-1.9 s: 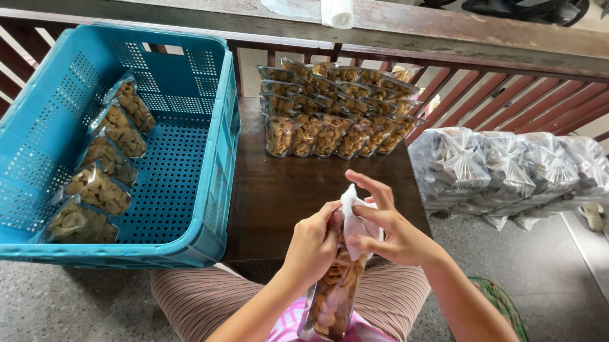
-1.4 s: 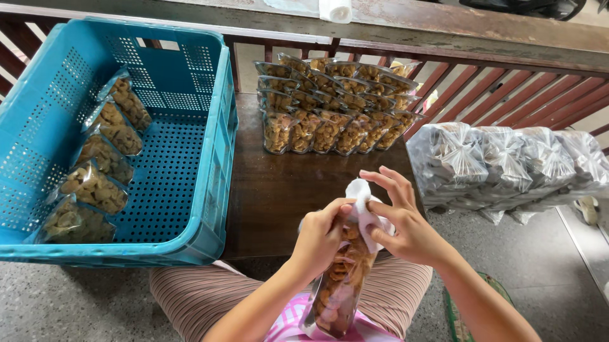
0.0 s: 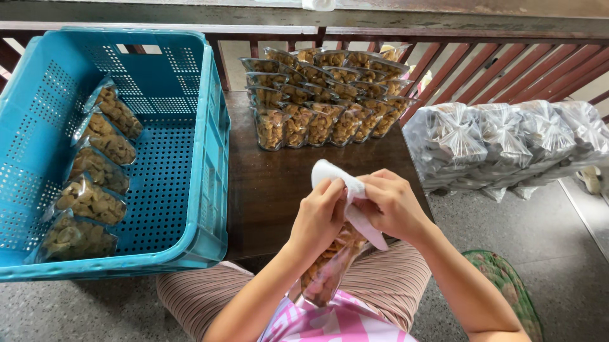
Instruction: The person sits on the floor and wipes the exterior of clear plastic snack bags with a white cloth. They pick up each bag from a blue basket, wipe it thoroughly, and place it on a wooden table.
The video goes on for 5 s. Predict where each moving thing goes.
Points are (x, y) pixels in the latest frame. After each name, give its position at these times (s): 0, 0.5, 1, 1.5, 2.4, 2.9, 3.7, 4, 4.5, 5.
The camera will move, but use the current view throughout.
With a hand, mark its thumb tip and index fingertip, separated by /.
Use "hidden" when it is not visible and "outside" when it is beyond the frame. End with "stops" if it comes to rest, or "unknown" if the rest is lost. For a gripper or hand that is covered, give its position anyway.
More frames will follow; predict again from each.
white cloth: (346, 195) (372, 210) (364, 210) (317, 185) (324, 178) (341, 195) (357, 164) (375, 176) (371, 190) (372, 188)
clear snack bag with foil back: (329, 255) (327, 240) (340, 222) (323, 215) (308, 175) (299, 149) (347, 149) (360, 148) (415, 137) (406, 123)
left hand: (344, 194)/(342, 190) (329, 183)/(328, 186) (310, 162)/(318, 163) (293, 187)/(318, 177) (318, 192)/(320, 169) (266, 149)/(297, 152) (342, 154)/(347, 138) (362, 138)/(353, 131) (416, 127)/(419, 119) (398, 116)/(398, 111)
right hand: (357, 205)/(350, 190) (378, 212)/(372, 203) (364, 213)/(358, 205) (316, 220)/(313, 197) (316, 199)/(330, 174) (340, 196)/(343, 178) (356, 151)/(352, 143) (354, 181)/(367, 170) (399, 163)/(398, 160) (391, 161)/(387, 166)

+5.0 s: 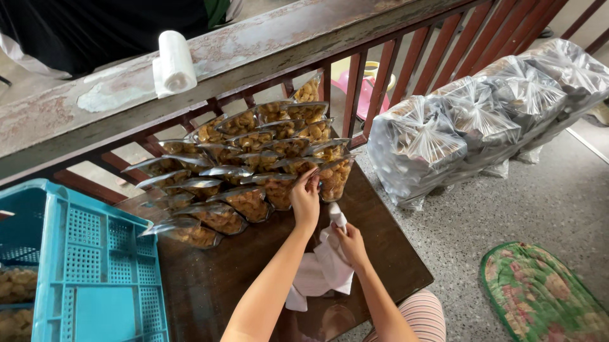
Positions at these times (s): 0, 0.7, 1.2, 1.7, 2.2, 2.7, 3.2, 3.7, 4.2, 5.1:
white cloth: (324, 264) outside outside outside outside (204, 331) (185, 337) outside outside outside
clear snack bag with foil back: (334, 177) (321, 185) stops
clear snack bag with foil back: (17, 284) (17, 284) (17, 284) (17, 284) outside outside outside outside outside outside
left hand: (317, 177)/(317, 170) outside outside outside outside outside outside outside outside outside
right hand: (335, 223)/(334, 227) (231, 314)/(219, 309) outside outside outside (212, 299)/(203, 299) (206, 319)/(192, 310) outside outside outside

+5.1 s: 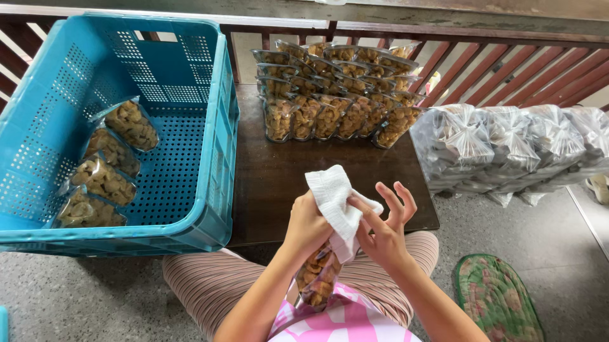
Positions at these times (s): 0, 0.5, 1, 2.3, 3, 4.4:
white cloth: (337, 204) (345, 199) (350, 200) (344, 198) (333, 205) (374, 187)
clear snack bag with foil back: (320, 266) (324, 257) (321, 254) (315, 251) (318, 257) (335, 213)
left hand: (347, 204)/(340, 193) (336, 197)/(342, 186) (334, 188)/(340, 184) (317, 188)/(326, 185) (324, 201)/(323, 197) (307, 157)/(310, 157)
right hand: (358, 219)/(351, 203) (346, 207)/(352, 191) (353, 211)/(343, 195) (351, 209)/(356, 200) (345, 197)/(328, 184) (374, 189)/(366, 178)

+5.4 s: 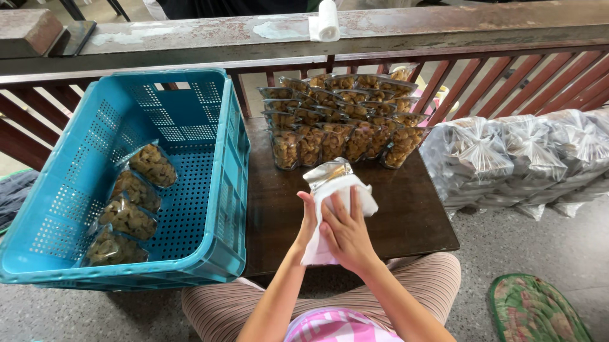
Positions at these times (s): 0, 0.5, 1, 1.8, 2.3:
white cloth: (335, 209) (320, 203) (335, 221) (340, 232) (348, 228)
clear snack bag with foil back: (326, 190) (314, 184) (309, 179) stops
left hand: (297, 194)/(340, 185) (292, 201)/(327, 189) (296, 186)/(308, 175) (273, 184)/(298, 181) (272, 176)/(309, 167)
right hand: (323, 224)/(322, 200) (314, 211)/(335, 181) (321, 227)/(342, 196) (344, 219)/(350, 196) (331, 254)/(327, 231)

